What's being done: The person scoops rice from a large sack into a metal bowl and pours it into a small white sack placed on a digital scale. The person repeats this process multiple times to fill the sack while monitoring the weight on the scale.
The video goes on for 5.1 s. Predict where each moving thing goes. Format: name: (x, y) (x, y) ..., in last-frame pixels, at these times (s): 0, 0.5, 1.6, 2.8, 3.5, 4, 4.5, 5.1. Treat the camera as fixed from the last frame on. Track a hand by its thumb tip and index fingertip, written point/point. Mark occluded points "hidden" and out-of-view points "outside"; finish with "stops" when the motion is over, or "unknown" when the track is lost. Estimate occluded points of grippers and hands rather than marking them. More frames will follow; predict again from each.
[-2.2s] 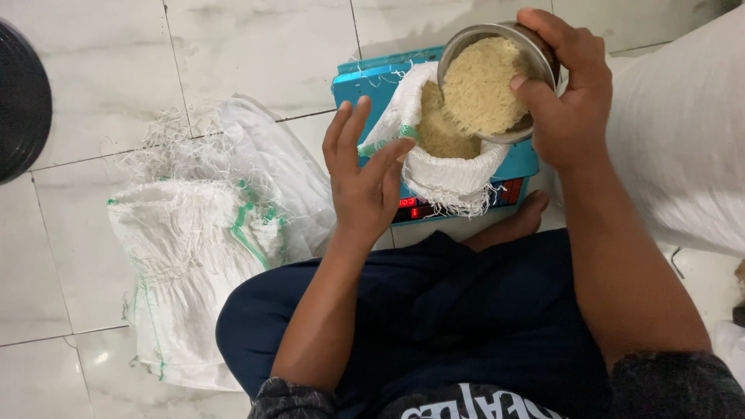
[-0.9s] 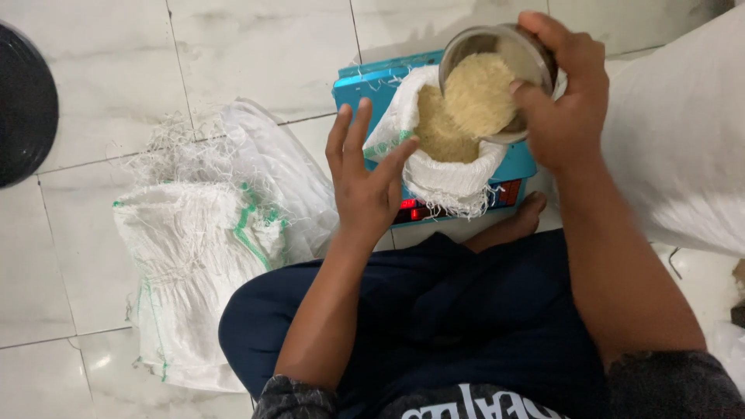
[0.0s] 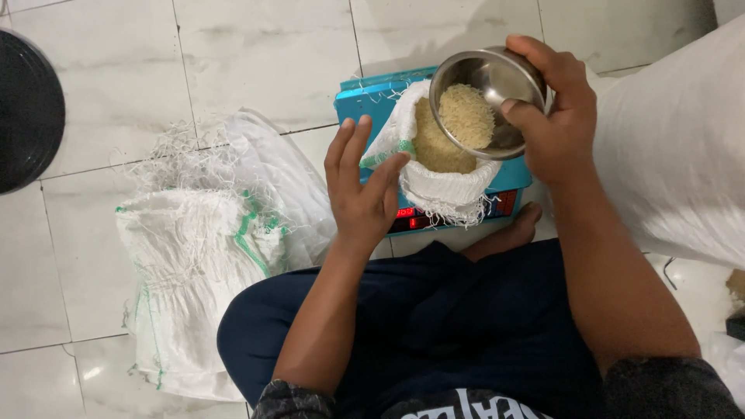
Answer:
metal bowl: (489, 102) (484, 105) (509, 86) (551, 64) (550, 77) (620, 58) outside hidden
small white sack of rice with green stripes: (440, 151) (440, 151) (440, 151) (443, 133) (452, 136) stops
left hand: (392, 159)/(408, 151) (394, 157)/(407, 148) (397, 167)/(406, 154) (373, 107)/(406, 98) (405, 158)/(414, 162) (388, 195)/(375, 159) (352, 181)/(334, 164) (354, 188)/(342, 172)
right hand: (510, 109)/(515, 45) (500, 115)/(503, 52) (528, 103)/(559, 33) (571, 101)/(570, 94) (572, 111)/(566, 91) (654, 74)/(631, 59) unknown

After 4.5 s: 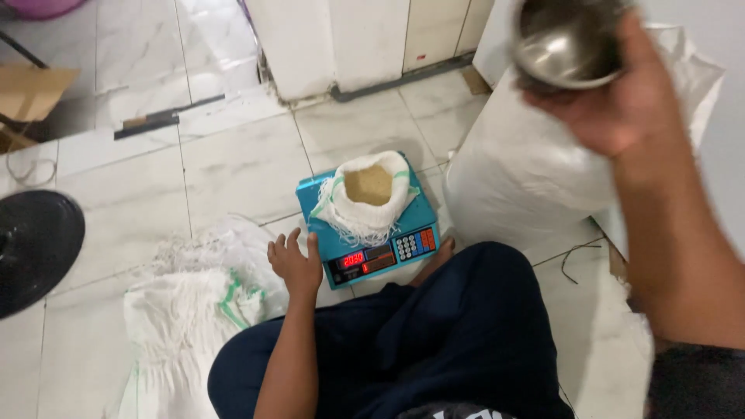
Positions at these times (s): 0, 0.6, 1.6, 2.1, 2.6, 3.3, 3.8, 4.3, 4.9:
metal bowl: (569, 41) hidden (652, 75) (563, 86) (453, 100) (585, 68) (627, 81) (499, 124) (371, 167)
left hand: (311, 236)/(298, 232) (313, 241)/(304, 237) (300, 240)/(300, 238) (284, 239)/(289, 234) (295, 229)/(297, 218) (303, 221)/(300, 217) (314, 234)/(313, 232) (320, 231)/(316, 232) (350, 230)/(344, 233)
right hand: (623, 15)/(569, 11) (591, 126)/(577, 100) (673, 67)/(648, 68) unknown

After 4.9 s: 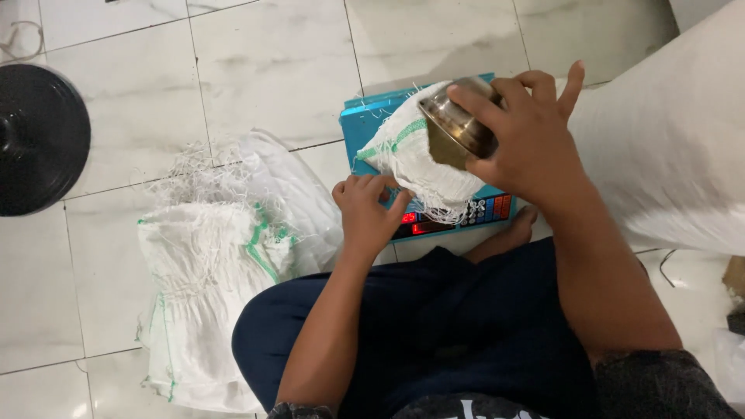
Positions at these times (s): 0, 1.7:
left hand: (409, 191)/(399, 194) (363, 192)/(352, 182)

